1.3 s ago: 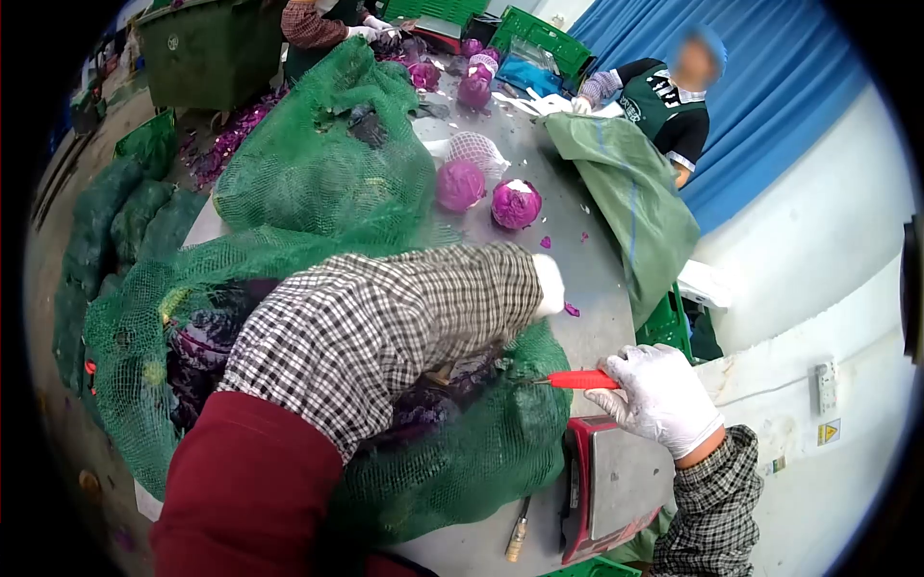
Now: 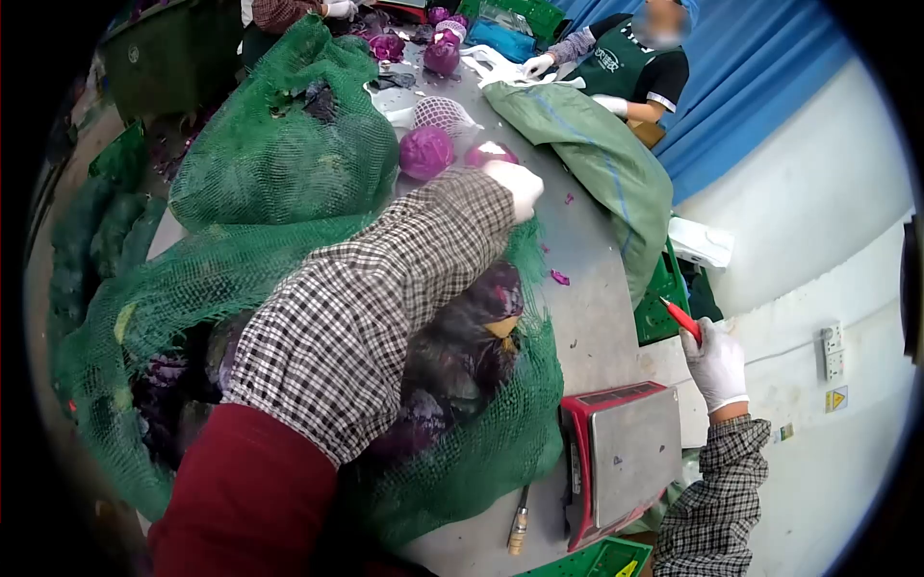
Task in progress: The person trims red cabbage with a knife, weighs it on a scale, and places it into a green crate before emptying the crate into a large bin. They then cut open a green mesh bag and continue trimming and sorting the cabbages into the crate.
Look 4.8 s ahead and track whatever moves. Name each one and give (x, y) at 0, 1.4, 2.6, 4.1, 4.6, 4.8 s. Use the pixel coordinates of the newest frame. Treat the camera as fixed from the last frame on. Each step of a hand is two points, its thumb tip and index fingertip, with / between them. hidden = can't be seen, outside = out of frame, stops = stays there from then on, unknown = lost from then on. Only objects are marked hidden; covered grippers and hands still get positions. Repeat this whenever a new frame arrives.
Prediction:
green mesh bag of cabbages: (310, 382) (269, 514) (239, 485) (305, 426) stops
red utility knife: (683, 320) (532, 548) (545, 505) stops
curved knife with wooden handle: (521, 512) (521, 512) (521, 512) outside outside outside
red cabbage: (409, 426) (409, 426) (409, 426) (374, 454) (368, 449) (434, 507)
left hand: (527, 217)/(517, 201) outside outside outside/(430, 553) outside/(417, 546) outside
right hand: (686, 333)/(698, 338) outside (526, 533)/(555, 517) outside outside outside

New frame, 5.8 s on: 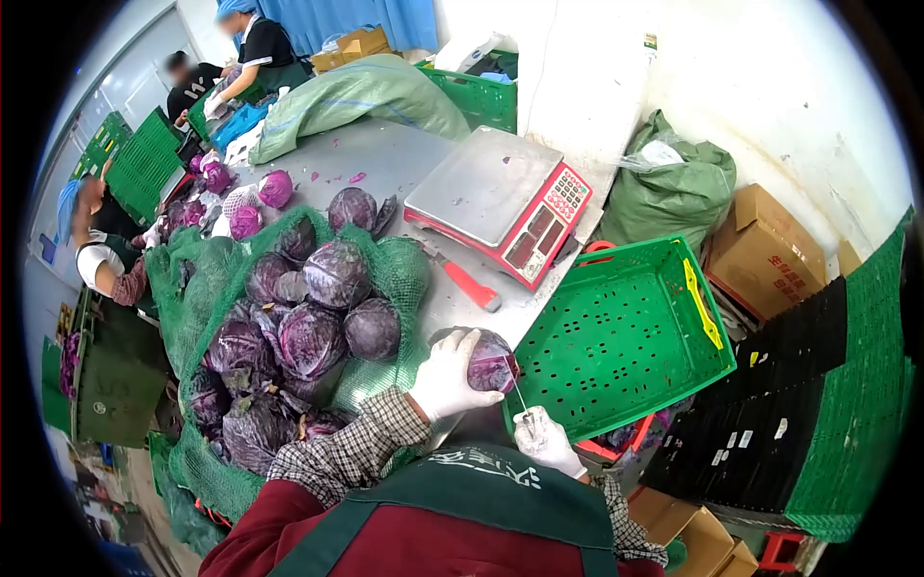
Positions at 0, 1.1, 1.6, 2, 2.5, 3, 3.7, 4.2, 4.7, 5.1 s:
curved knife with wooden handle: (523, 405) (572, 341) (504, 369) (502, 371) (597, 388) (503, 364) (506, 371) (511, 348) (559, 350) (535, 350)
red cabbage: (484, 364) (454, 378) (469, 373) (470, 369) (437, 362) (471, 370) (476, 366) (481, 370) (447, 382) (454, 384)
left hand: (497, 398)/(473, 332) (465, 414)/(437, 345) (480, 416)/(450, 332) (480, 412)/(458, 337) (451, 393)/(412, 333) (484, 408)/(455, 336) (490, 401)/(468, 329) (490, 402)/(470, 336) (442, 419)/(422, 351) (430, 413)/(451, 348)
right hand: (517, 428)/(520, 417) (546, 377)/(551, 356) (500, 388)/(503, 369) (495, 395)/(502, 367) (601, 375)/(602, 370) (488, 376)/(497, 366) (499, 382)/(509, 352) (511, 358)/(512, 345) (537, 376)/(558, 352) (524, 358)/(527, 353)

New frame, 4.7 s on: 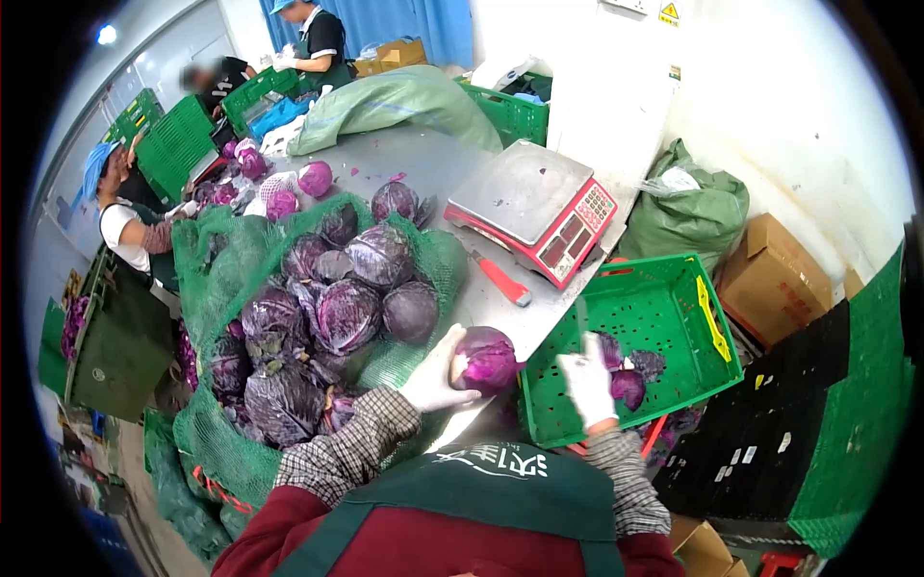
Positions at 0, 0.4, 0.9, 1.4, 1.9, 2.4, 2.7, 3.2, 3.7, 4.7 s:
curved knife with wooden handle: (586, 339) (563, 340) (533, 347) (576, 338) (514, 345) (575, 346) (524, 349) (573, 357) (574, 340) (596, 359)
red cabbage: (482, 361) (489, 363) (488, 356) (488, 346) (489, 346) (495, 358) (494, 345) (493, 364) (485, 365) (462, 373)
left hand: (474, 396)/(460, 331) (463, 391)/(489, 329) (487, 362)/(481, 321) (486, 342)/(470, 317) (494, 336)/(469, 316) (493, 364)/(495, 311) (506, 371)/(477, 319) (488, 398)/(483, 333) (497, 388)/(472, 327) (471, 403)/(444, 342)
right hand: (565, 362)/(584, 343) (553, 347)/(555, 344) (515, 362)/(523, 359) (560, 363)/(570, 340) (510, 366)/(515, 352) (555, 370)/(568, 349) (513, 362)/(520, 362) (565, 372)/(567, 379) (570, 358)/(572, 348) (574, 359)/(575, 361)

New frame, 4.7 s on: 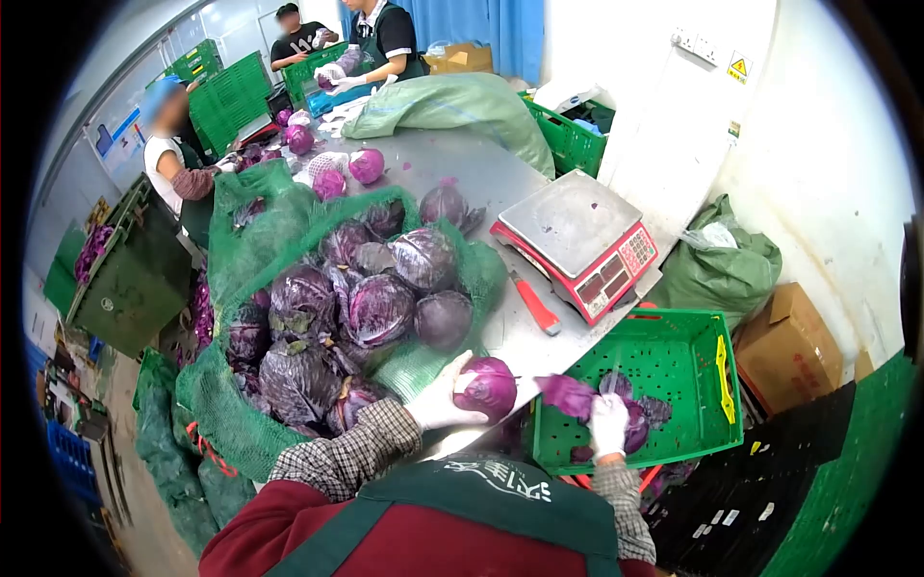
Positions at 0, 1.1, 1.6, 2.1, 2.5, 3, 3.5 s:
curved knife with wooden handle: (611, 400) (587, 385) (510, 397) (613, 411) (552, 378) (475, 372) (578, 366)
red cabbage: (484, 389) (511, 398) (490, 384) (482, 375) (459, 358) stops
left hand: (486, 420)/(471, 357) (512, 428)/(509, 369) (489, 416)/(477, 354) (482, 380)/(466, 344) (418, 348)/(460, 332) (427, 332)/(470, 335) (422, 331)/(475, 335)
right hand: (590, 395)/(591, 398) (589, 386)/(577, 398) (504, 404)/(507, 385) (588, 420)/(596, 416) (514, 408)/(532, 374) (475, 393)/(469, 356) (571, 370)/(572, 365)

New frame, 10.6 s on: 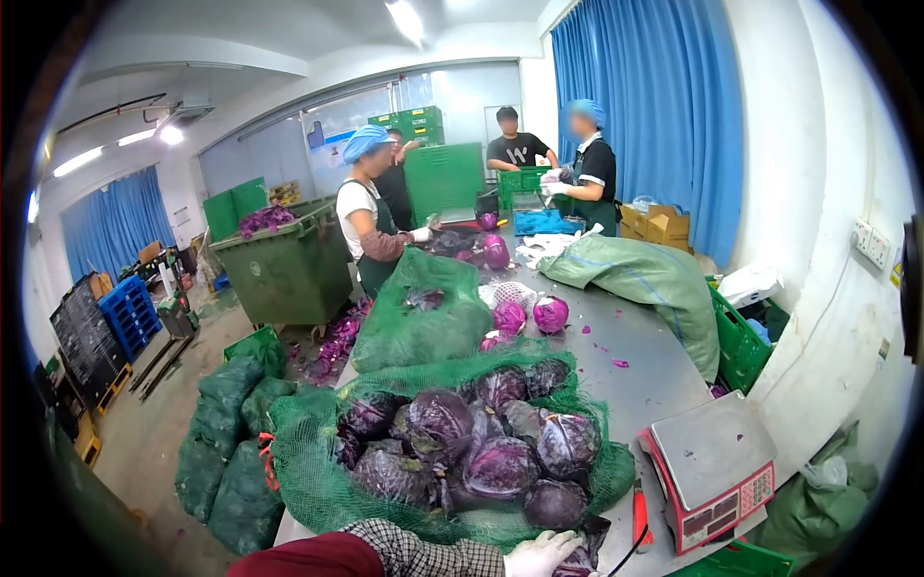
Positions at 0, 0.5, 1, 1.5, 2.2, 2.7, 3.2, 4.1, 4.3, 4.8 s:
curved knife with wooden handle: (630, 552) outside outside outside outside outside outside outside (610, 558) outside
red cabbage: (572, 555) (564, 571) (566, 575) (571, 571) (576, 569) (577, 574) (584, 576) (578, 571) outside (566, 564)
left hand: outside/(580, 539) outside/(579, 547) outside/(581, 551) outside/(580, 543) outside/(581, 542) outside/(575, 550) outside/(603, 555) outside/(585, 541) outside/(601, 555) outside/(569, 533)
right hand: (596, 572)/outside outside outside outside outside outside/(609, 573) outside outside/(631, 571) outside/(606, 568) outside

